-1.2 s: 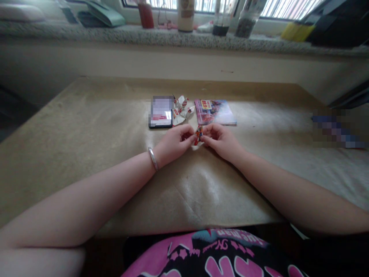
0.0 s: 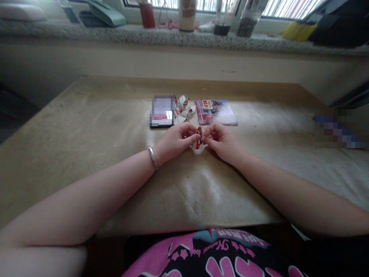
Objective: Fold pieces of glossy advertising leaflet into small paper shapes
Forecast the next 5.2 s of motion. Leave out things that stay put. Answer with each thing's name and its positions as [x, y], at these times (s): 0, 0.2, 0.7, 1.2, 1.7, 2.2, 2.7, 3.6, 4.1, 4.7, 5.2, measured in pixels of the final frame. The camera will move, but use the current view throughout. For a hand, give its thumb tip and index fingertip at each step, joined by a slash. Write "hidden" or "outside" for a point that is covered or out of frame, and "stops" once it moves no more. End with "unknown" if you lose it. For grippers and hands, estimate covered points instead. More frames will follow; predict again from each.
left hand: [202, 138]/[199, 136] [202, 139]/[198, 140] [201, 139]/[197, 137] [200, 140]/[197, 138] [198, 139]/[198, 136] [192, 140]/[195, 138] [190, 139]/[198, 136] [196, 139]/[195, 138] [200, 142]/[200, 140] [201, 138]/[197, 141] [199, 135]/[198, 136]
right hand: [199, 139]/[207, 136] [201, 135]/[210, 134] [201, 137]/[201, 135] [197, 143]/[202, 136] [199, 141]/[202, 139] [204, 144]/[202, 144] [203, 143]/[202, 146] [204, 141]/[204, 140] [199, 142]/[202, 139] [198, 145]/[202, 145] [199, 145]/[204, 145]

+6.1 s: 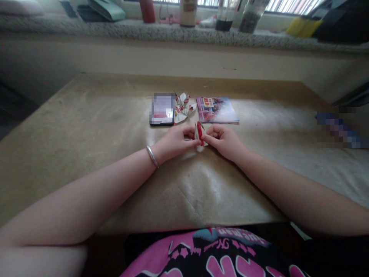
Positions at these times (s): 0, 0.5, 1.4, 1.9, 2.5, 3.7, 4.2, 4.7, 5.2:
red and white folded paper piece: [199, 135] [199, 135] [199, 133] [202, 137] [203, 140] [206, 144] [203, 145] [203, 139] [202, 141]
left hand: [203, 144]/[203, 136] [202, 141]/[200, 142] [199, 135]/[199, 134] [201, 138]/[198, 126] [197, 140]/[201, 139] [204, 139]/[202, 140] [201, 138]/[200, 143] [201, 132]/[199, 137] [203, 136]/[201, 136]
right hand: [198, 137]/[207, 139] [200, 143]/[205, 142] [205, 141]/[205, 141] [207, 138]/[204, 136] [206, 139]/[206, 135] [205, 137]/[207, 139] [203, 140]/[207, 143] [200, 142]/[204, 140] [205, 137]/[205, 141]

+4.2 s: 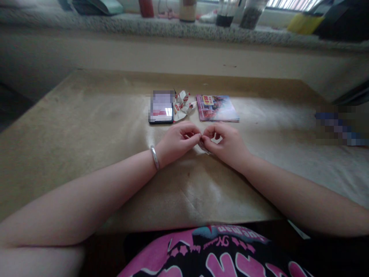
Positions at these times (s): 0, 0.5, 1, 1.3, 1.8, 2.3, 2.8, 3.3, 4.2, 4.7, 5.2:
red and white folded paper piece: [204, 143] [203, 137] [203, 139] [202, 139] [202, 139] [201, 138] [201, 138] [199, 137] [197, 138] stops
left hand: [201, 136]/[200, 141] [201, 131]/[199, 135] [203, 134]/[201, 134] [204, 136]/[203, 135] [205, 133]/[203, 134] [201, 131]/[202, 133] [202, 134]/[202, 135] [196, 126]/[199, 132] [196, 137]/[195, 128] [197, 140]/[195, 136] [197, 147]/[193, 145]
right hand: [204, 138]/[207, 141] [200, 141]/[204, 139] [205, 136]/[206, 140] [205, 137]/[205, 140] [205, 136]/[208, 138] [202, 136]/[206, 135] [203, 136]/[207, 140] [202, 136]/[204, 138] [200, 136]/[199, 139] [198, 141]/[203, 141] [199, 143]/[201, 144]

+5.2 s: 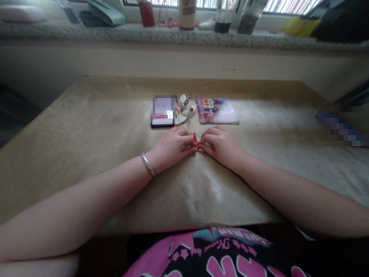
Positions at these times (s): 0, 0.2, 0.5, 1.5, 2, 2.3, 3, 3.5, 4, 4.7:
left hand: [197, 149]/[194, 147] [197, 149]/[194, 150] [194, 150]/[192, 152] [195, 145]/[195, 145] [194, 147]/[195, 133] [195, 145]/[194, 121] [203, 140]/[198, 141] [204, 143]/[199, 145] [202, 147]/[198, 150] [204, 145]/[199, 146]
right hand: [199, 145]/[201, 146] [199, 148]/[200, 149] [202, 152]/[201, 155] [200, 147]/[198, 142] [200, 147]/[197, 137] [201, 142]/[201, 142] [203, 142]/[202, 137] [202, 145]/[202, 140] [204, 148]/[204, 146] [204, 145]/[207, 143]

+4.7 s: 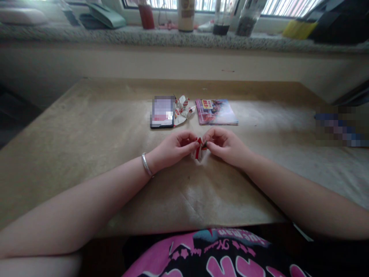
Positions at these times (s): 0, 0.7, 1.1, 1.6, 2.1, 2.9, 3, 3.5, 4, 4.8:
red and white folded paper piece: [199, 148] [197, 153] [195, 147] [196, 154] [195, 157] [194, 152] [193, 151] stops
left hand: [203, 146]/[198, 147] [197, 146]/[200, 143] [205, 149]/[200, 142] [209, 154]/[200, 153] [205, 156]/[200, 155] [202, 150]/[198, 151] [201, 149]/[198, 151] [201, 147]/[200, 147] stops
right hand: [203, 146]/[206, 144] [205, 146]/[202, 142] [205, 146]/[202, 146] [204, 146]/[203, 149] [205, 152]/[203, 153] [205, 151]/[204, 151] stops

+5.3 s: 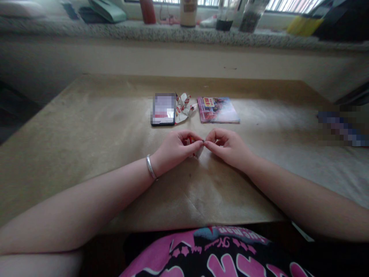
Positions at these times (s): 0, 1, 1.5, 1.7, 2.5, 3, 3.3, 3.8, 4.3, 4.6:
red and white folded paper piece: [196, 148] [197, 142] [199, 135] [199, 135] [195, 134] [199, 133] [200, 133] [202, 134] stops
left hand: [205, 144]/[202, 145] [205, 136]/[201, 136] [207, 143]/[203, 139] [206, 142]/[202, 140] [204, 139]/[200, 139] [205, 140]/[203, 140] [198, 139]/[200, 142] [202, 139]/[202, 140] [201, 142]/[201, 144] [200, 141]/[199, 132]
right hand: [203, 144]/[208, 148] [200, 147]/[204, 146] [202, 139]/[206, 142] [202, 139]/[207, 141] [200, 141]/[202, 142] [200, 141]/[206, 143] [198, 142]/[207, 143] [202, 138]/[209, 140] [204, 138]/[204, 136] [205, 136]/[206, 134]

